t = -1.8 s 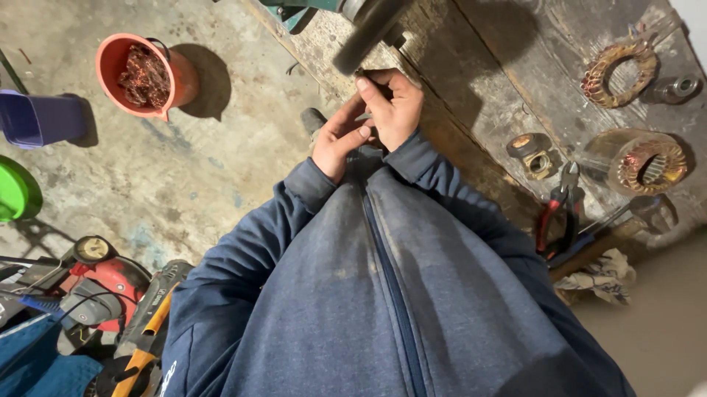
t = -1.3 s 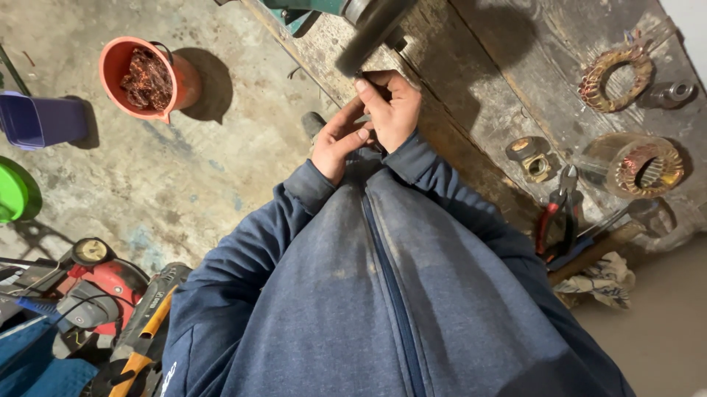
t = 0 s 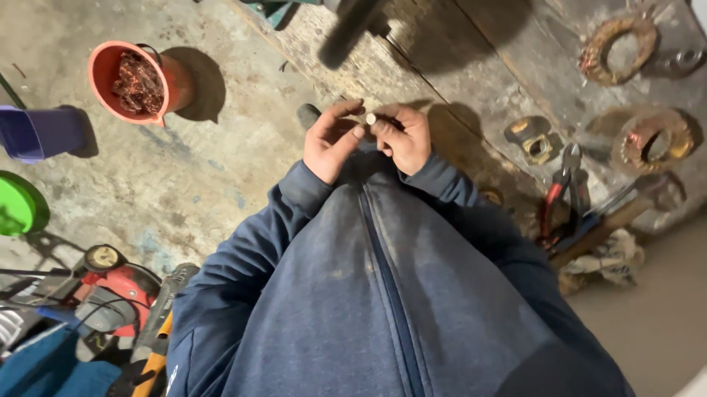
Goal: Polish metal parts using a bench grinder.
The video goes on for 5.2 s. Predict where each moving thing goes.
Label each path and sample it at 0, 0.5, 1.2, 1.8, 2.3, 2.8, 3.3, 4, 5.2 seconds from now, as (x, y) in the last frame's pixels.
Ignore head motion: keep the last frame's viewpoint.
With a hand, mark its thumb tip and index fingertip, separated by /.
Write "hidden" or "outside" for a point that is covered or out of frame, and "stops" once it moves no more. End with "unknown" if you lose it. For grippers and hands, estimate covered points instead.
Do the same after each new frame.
small brass part: (371, 118) (410, 150) (495, 175) hidden hidden hidden hidden hidden hidden
red and black handled pliers: (566, 185) (566, 185) (592, 182) (586, 204) (380, 142) (353, 115) (352, 112) (350, 111) (349, 106)
left hand: (357, 131)/(355, 102) (410, 159)/(414, 143) (487, 175)/(498, 168) (447, 182)/(456, 174) (389, 146)/(396, 135) (372, 119)/(367, 112) (370, 119)/(366, 108) stops
right hand: (375, 121)/(371, 119) (415, 149)/(408, 147) (563, 190)/(608, 184) (559, 231)/(560, 222) (384, 185)/(376, 152) (362, 156)/(351, 125) (360, 156)/(350, 128) (362, 153)/(351, 126) (362, 151)/(353, 124)

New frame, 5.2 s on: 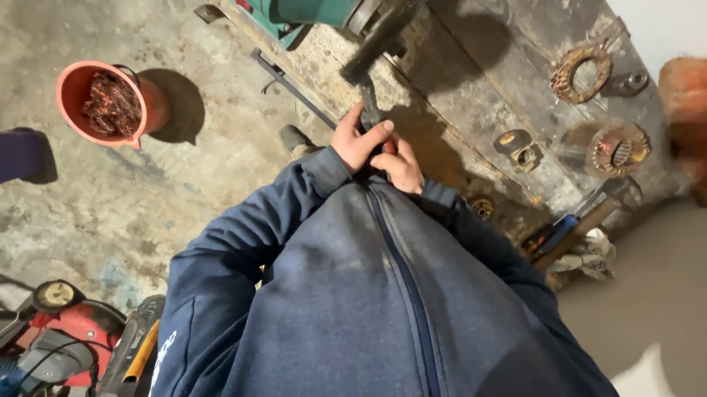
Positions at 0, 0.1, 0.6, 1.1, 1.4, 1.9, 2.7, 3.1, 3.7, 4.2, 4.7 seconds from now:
small brass part: hidden hidden hidden hidden hidden hidden hidden (358, 96) (345, 104) hidden hidden
red and black handled pliers: (374, 118) (374, 117) (395, 121) (429, 117) (428, 104) (428, 104) (428, 104) (428, 104) (428, 104) (432, 149) (393, 142)
grinder wire brush wheel: (379, 39) (379, 39) (379, 39) (379, 39) (379, 39) (376, 42) (370, 47) (365, 53) (360, 67) stops
left hand: (388, 127)/(383, 118) (386, 125)/(382, 115) (364, 120)/(360, 94) (320, 70)/(360, 55) (312, 60)/(332, 48) (297, 81)/(333, 66) (329, 96)/(334, 82) (345, 93)/(356, 94) (336, 98)/(342, 106) (340, 96)/(344, 103) (341, 92)/(355, 94)
right hand: (377, 161)/(366, 137) (377, 161)/(366, 137) (392, 158)/(390, 142) (427, 144)/(448, 110) (431, 78)/(457, 42) (434, 37)/outside (425, 24)/(421, 27) (429, 24)/(426, 21) (414, 108)/(437, 76) (428, 169)/(433, 154) (395, 182)/(389, 167)

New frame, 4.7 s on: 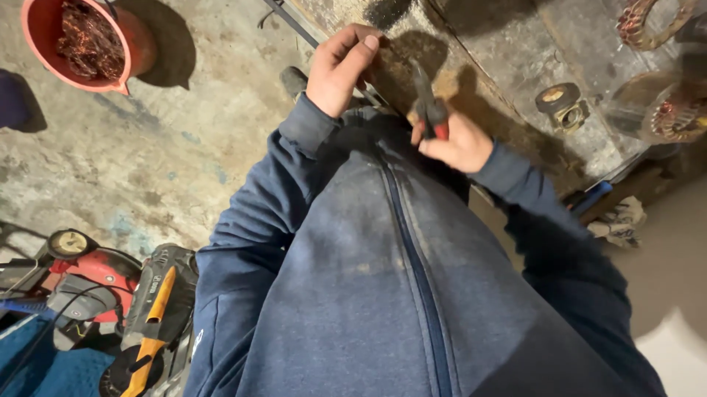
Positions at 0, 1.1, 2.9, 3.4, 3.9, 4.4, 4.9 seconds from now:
red and black handled pliers: (432, 111) (361, 86) (559, 91) stops
grinder wire brush wheel: (387, 11) (387, 11) hidden outside outside outside outside
left hand: (366, 42)/(383, 44) (334, 82)/(340, 90) (427, 83)/(382, 11) (433, 80)/(403, 10) (434, 75)/(407, 2) (435, 74)/outside (441, 72)/outside
right hand: (423, 152)/(417, 133) (396, 109)/(395, 82) unknown

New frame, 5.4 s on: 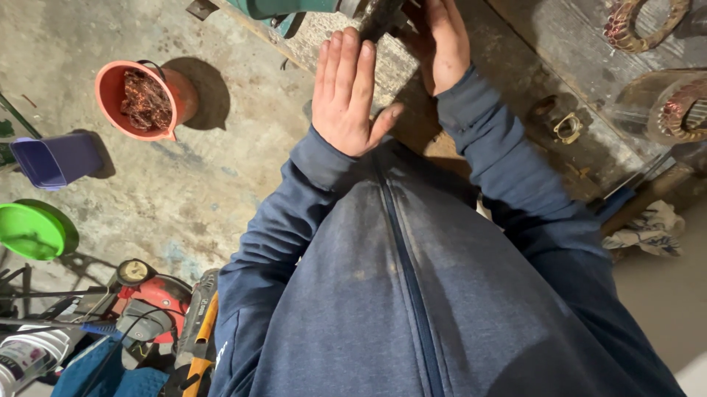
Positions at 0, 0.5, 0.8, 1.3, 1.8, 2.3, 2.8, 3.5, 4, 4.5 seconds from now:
red and black handled pliers: (455, 119) (455, 119) (455, 119) (455, 119) (455, 119) (455, 119) (503, 111) (538, 105) (639, 188) hidden
left hand: (398, 102)/(364, 45) (398, 104)/(364, 49) (399, 105)/(366, 51) (396, 104)/(364, 51) (392, 107)/(358, 53) (392, 111)/(360, 58) (373, 132)/(340, 71) (238, 24)/outside (240, 16)/outside (356, 114)/(357, 99)
right hand: (438, 4)/outside (417, 36)/(374, 37) (431, 15)/(394, 0) (415, 41)/(369, 46) (423, 56)/(375, 60) (421, 52)/(361, 65) (412, 90)/(383, 88) (496, 114)/(529, 81) (620, 197)/(647, 187) unknown

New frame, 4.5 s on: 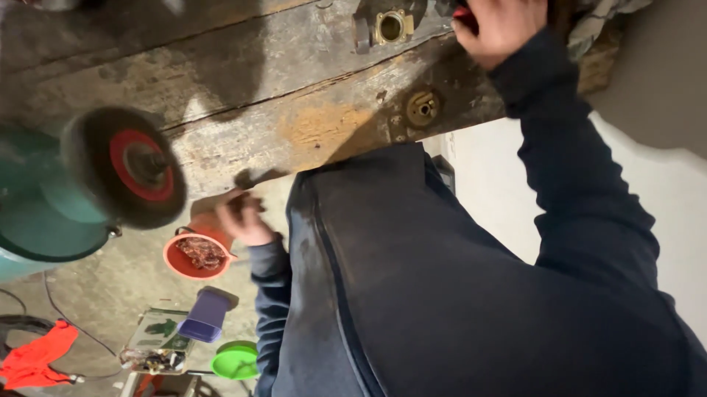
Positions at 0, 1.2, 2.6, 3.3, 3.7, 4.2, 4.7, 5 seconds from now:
small brass part: hidden (291, 205) (195, 207) (194, 220) (194, 215) (194, 209) (190, 214) (196, 220)
left hand: (249, 200)/(238, 191) (292, 212)/(282, 205) (191, 220)/(193, 215) (192, 229)/(193, 223) (192, 225)/(190, 218) (190, 221)/(190, 216) (187, 224)/(189, 218) (196, 228)/(195, 221)

